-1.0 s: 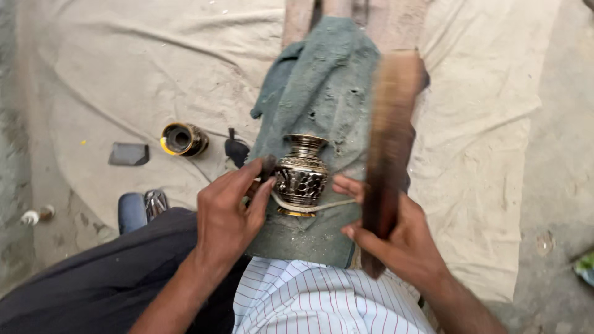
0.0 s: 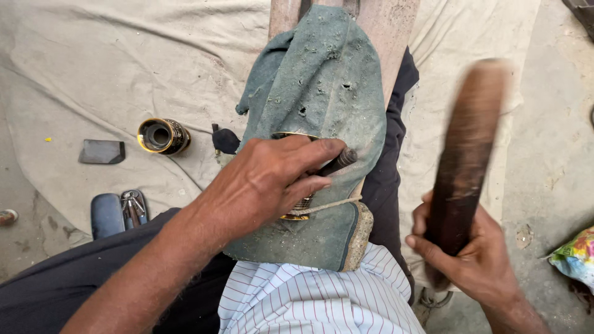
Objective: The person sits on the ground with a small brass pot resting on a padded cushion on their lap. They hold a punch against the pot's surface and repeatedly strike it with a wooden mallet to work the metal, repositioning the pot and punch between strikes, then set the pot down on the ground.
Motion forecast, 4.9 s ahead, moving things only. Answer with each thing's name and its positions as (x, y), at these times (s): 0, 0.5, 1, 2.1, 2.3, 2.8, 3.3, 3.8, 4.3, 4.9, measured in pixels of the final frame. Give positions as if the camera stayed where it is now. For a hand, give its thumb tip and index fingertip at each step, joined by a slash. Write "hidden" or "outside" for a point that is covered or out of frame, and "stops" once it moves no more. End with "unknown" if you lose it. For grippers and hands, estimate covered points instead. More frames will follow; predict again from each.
engraved brass pot: (297, 190) (297, 186) (298, 185) (294, 204) (297, 207) (296, 211) stops
dark metal punch: (338, 161) (350, 175) (352, 176) (361, 196) (363, 200) (365, 208) (365, 213) (364, 214) (367, 217) (367, 194)
wooden mallet stick: (464, 172) (435, 198) (483, 201) (515, 251) (503, 250) (523, 270) (448, 248) (420, 245) (498, 275) (517, 209)
left hand: (330, 187)/(341, 152) (337, 195)/(355, 165) (339, 197)/(359, 167) (334, 206)/(370, 184) (336, 210)/(369, 189) (339, 215)/(368, 200) (341, 219)/(380, 207) (342, 217)/(380, 208) (345, 209)/(376, 208) (343, 211)/(379, 184)
right hand: (411, 240)/(429, 202) (421, 237)/(436, 220) (421, 238)/(441, 225) (417, 257)/(434, 249) (420, 257)/(438, 250) (434, 264)/(449, 258) (424, 265)/(446, 258) (416, 265)/(436, 263) (421, 272)/(441, 268) (442, 250)/(465, 236)

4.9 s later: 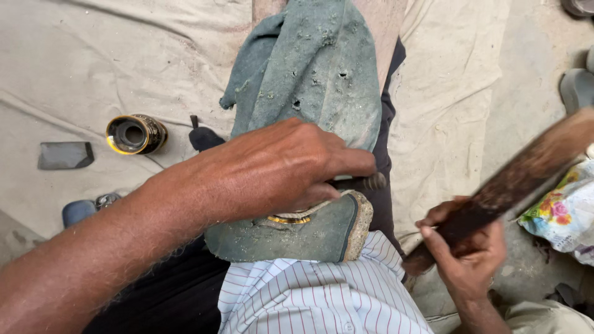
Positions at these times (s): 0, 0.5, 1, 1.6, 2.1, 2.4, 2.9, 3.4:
engraved brass pot: (291, 212) (292, 210) (293, 197) (278, 170) (137, 58) (162, 65) (159, 69) (159, 69)
engraved brass pot: (136, 135) (136, 135) (136, 135) (136, 135) (136, 135) (136, 135) (136, 138) (129, 114)
dark metal punch: (360, 183) (347, 193) (334, 171) (275, 127) (100, 51) (111, 88) (123, 127) (136, 95)
wooden mallet stick: (506, 190) (422, 202) (418, 183) (396, 199) (396, 199) (396, 199) (396, 199) hidden
left hand: (337, 202)/(372, 172) (329, 205)/(354, 183) (328, 185)/(349, 160) (281, 131)/(277, 118) (108, 6)/(88, 30) (164, 67)/(167, 59) (145, 137)/(120, 96) (143, 133)/(118, 83)
right hand: (428, 226)/(449, 212) (426, 212)/(437, 201) (405, 197)/(413, 183) (377, 168)/(388, 148) (297, 220)/(301, 203) (301, 226)/(304, 212) (306, 215)/(307, 202) (308, 198)/(308, 175)

